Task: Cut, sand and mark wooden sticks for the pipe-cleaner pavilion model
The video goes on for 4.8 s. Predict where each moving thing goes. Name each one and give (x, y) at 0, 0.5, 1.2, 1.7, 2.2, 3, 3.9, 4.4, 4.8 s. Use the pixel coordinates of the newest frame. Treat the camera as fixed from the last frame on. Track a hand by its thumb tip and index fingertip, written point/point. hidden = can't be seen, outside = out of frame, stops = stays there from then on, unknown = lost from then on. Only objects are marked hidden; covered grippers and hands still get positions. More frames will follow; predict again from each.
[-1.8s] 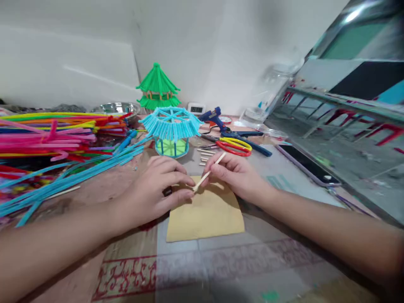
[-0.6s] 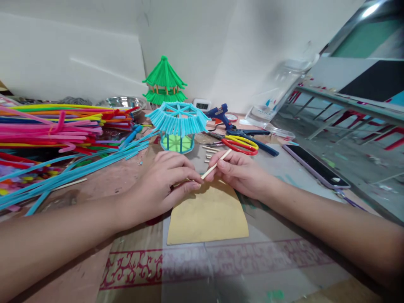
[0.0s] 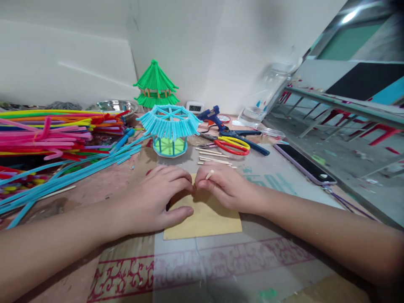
short wooden stick: (207, 178) (210, 164) (213, 166) (211, 170) (216, 165) (215, 167) (203, 172) stops
left hand: (191, 211)/(194, 195) (191, 210)/(193, 197) (191, 210)/(193, 197) (191, 210)/(193, 197) (190, 210)/(193, 197) (191, 210)/(193, 197) (192, 189)/(192, 192) (187, 187)/(190, 191) (188, 206)/(193, 196)
right hand: (200, 180)/(202, 190) (203, 170)/(206, 179) (204, 166)/(209, 176) (205, 169)/(205, 180) (207, 167)/(211, 177) (208, 167)/(214, 178) (206, 169)/(205, 169) (206, 169)/(205, 170) (210, 167)/(207, 168)

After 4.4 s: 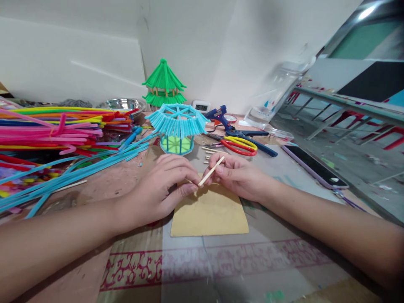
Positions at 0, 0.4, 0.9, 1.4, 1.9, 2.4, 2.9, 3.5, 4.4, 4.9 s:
short wooden stick: (211, 171) (212, 172) (224, 147) hidden hidden hidden hidden hidden hidden hidden
short wooden stick: hidden hidden hidden hidden hidden (221, 147) (229, 155) (225, 161) (216, 172) (217, 185)
left hand: (196, 185)/(199, 190) (195, 204)/(200, 195) (194, 203)/(200, 196) (196, 203)/(200, 196) (195, 203)/(200, 196) (195, 203)/(200, 196) (195, 203)/(200, 196) (196, 204)/(202, 191) (201, 211)/(202, 185) (197, 208)/(205, 187)
right hand: (215, 168)/(213, 169) (220, 166)/(216, 167) (231, 147)/(224, 148) (215, 160)/(206, 159) (218, 157)/(219, 160) (221, 155)/(222, 155) (231, 151)/(227, 159) (226, 157)/(222, 166) (212, 179)/(209, 185) (213, 187)/(213, 197)

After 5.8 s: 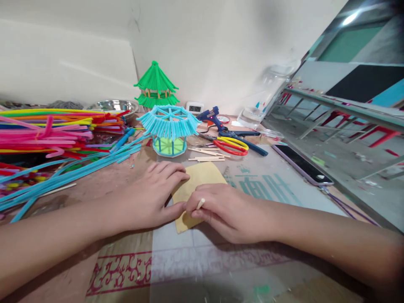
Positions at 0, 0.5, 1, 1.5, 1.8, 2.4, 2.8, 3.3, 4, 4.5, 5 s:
short wooden stick: (199, 206) (209, 199) (209, 196) (205, 198) (203, 206) (209, 198) (206, 199) (221, 166) (225, 162) (217, 176) (219, 179)
right hand: (199, 209)/(196, 218) (207, 204)/(205, 212) (204, 201)/(203, 211) (202, 204)/(201, 213) (203, 208)/(201, 219) (204, 204)/(200, 213) (204, 203)/(201, 214) (218, 161)/(218, 174) (223, 153)/(221, 166) (202, 186)/(213, 184) (203, 187)/(209, 188)

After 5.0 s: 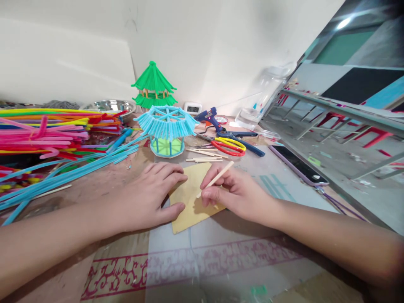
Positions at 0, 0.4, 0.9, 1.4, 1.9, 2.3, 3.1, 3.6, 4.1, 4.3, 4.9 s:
short wooden stick: (215, 179) (215, 167) (200, 206) (207, 197) (210, 198) (205, 204) (208, 209) (223, 158) (222, 152) (226, 142) (207, 145)
right hand: (199, 188)/(206, 189) (212, 162)/(210, 174) (197, 211)/(200, 219) (205, 204)/(206, 212) (203, 205)/(205, 213) (203, 208)/(205, 217) (204, 216)/(210, 225) (223, 155)/(221, 160) (222, 144)/(221, 155) (221, 142)/(222, 149) (214, 144)/(210, 146)

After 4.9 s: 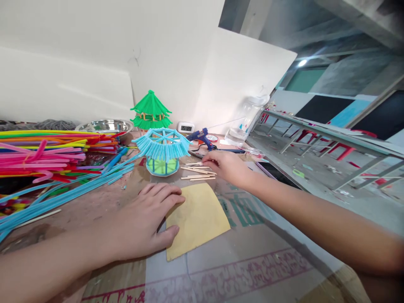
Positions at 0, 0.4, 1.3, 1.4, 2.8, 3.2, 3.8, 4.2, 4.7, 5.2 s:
short wooden stick: hidden (192, 177) (192, 177) (192, 177) (193, 182) (194, 180) (206, 177) (203, 177) (194, 184) (204, 178)
left hand: (175, 226)/(184, 204) (176, 225)/(184, 203) (177, 227)/(185, 204) (177, 225)/(185, 203) (180, 234)/(189, 205) stops
right hand: (207, 163)/(204, 164) (202, 173)/(199, 176) (205, 173)/(203, 177) (201, 176)/(200, 174) (189, 181)/(191, 190) (191, 181)/(193, 190) (197, 176)/(202, 185) (196, 177)/(200, 186) (190, 184)/(194, 193) (195, 179)/(200, 188)

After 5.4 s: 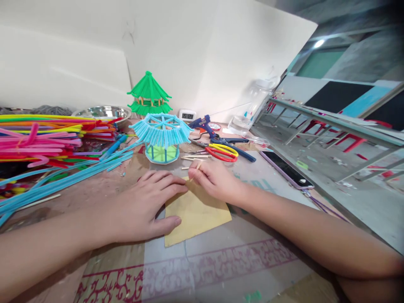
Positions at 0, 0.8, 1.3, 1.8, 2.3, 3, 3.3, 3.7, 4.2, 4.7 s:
short wooden stick: (197, 170) (198, 171) (207, 167) (216, 154) (215, 159) (192, 177) (192, 177) (193, 177) (203, 164) (200, 163)
left hand: (180, 219)/(188, 193) (180, 218)/(187, 193) (180, 218)/(187, 192) (179, 218)/(187, 192) (179, 218)/(188, 191) (182, 196)/(181, 200) (179, 192)/(183, 199) (179, 193)/(182, 200) (180, 211)/(189, 190) (180, 212)/(189, 192)
right hand: (193, 168)/(197, 179) (192, 172)/(197, 181) (197, 168)/(202, 176) (216, 143)/(217, 149) (214, 150)/(217, 159) (194, 175)/(193, 177) (194, 175)/(194, 176) (195, 174)/(194, 176) (197, 163)/(199, 175) (195, 165)/(198, 173)

